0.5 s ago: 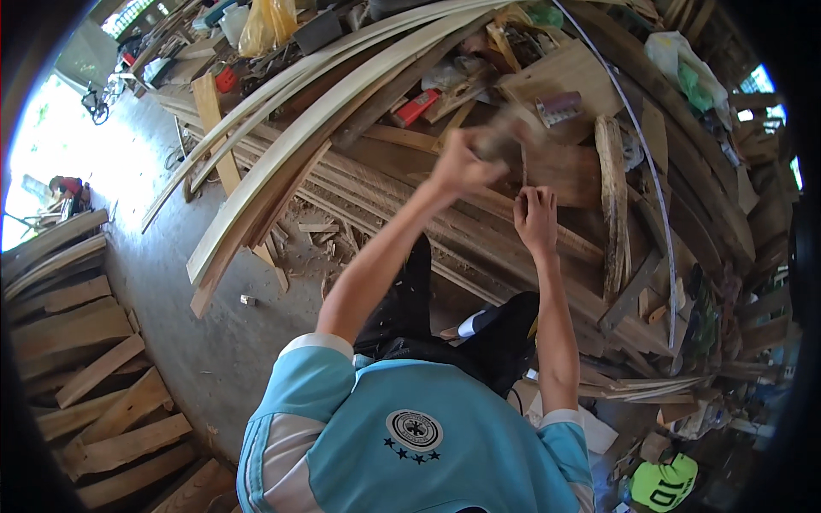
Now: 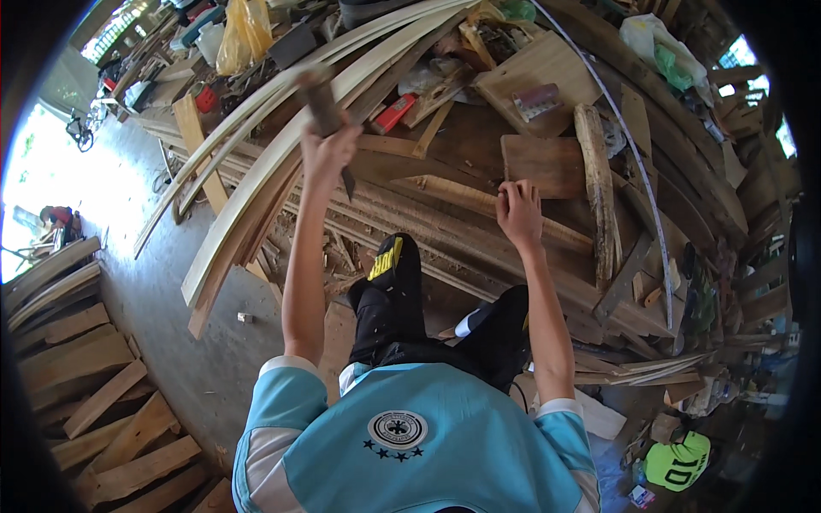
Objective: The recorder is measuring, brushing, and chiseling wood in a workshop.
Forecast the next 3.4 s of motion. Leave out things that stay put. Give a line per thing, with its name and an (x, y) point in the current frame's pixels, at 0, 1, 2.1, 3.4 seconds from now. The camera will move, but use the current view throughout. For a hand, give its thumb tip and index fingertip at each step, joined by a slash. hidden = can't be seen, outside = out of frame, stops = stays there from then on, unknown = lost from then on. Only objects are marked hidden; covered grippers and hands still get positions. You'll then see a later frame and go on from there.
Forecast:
chisel with a thick round handle: (330, 126) (404, 166) (361, 129) (376, 126)
long rough wooden club: (598, 190) (598, 190) (605, 194) (437, 18)
left hand: (361, 133)/(354, 130) (408, 180)/(399, 184) (373, 109)/(371, 122) (396, 122)/(389, 135)
right hand: (504, 197)/(506, 191) (424, 190)/(434, 187) (607, 236)/(612, 230) (404, 79)/outside

